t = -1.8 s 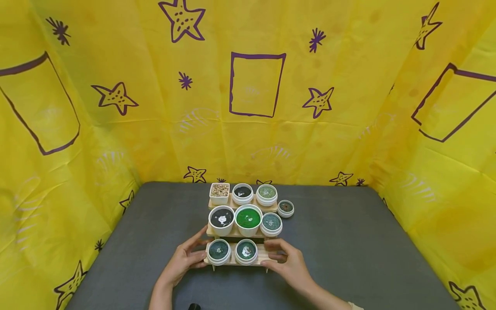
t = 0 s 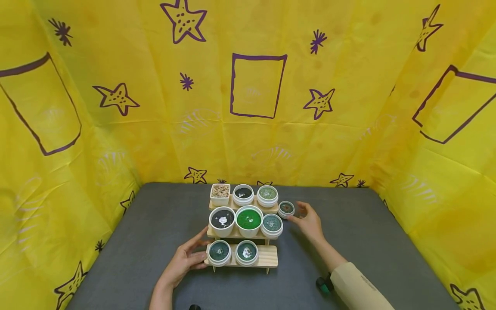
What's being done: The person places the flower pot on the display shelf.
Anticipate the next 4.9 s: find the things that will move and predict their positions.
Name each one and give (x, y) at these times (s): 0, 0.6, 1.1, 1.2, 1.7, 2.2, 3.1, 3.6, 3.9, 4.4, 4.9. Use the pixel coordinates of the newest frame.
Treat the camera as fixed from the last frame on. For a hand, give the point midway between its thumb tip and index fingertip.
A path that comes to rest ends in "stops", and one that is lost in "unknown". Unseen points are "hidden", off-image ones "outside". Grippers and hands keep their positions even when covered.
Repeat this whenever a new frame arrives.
small round white flower pot with gray-green filling and a red spot: (287, 209) (286, 209) (286, 209) (286, 209) (287, 210) (289, 211) (292, 225) (290, 231) (292, 234) (292, 242) (288, 248)
right hand: (290, 210) (287, 207) (285, 208) (285, 209) (286, 210) (289, 212) (289, 227) (288, 233) (290, 237) (290, 244) (286, 251)

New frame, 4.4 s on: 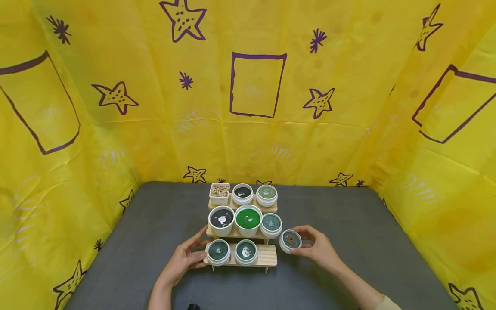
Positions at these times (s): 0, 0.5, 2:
small round white flower pot with gray-green filling and a red spot: (291, 241) (287, 248) (270, 252)
right hand: (289, 244) (285, 250) (269, 253)

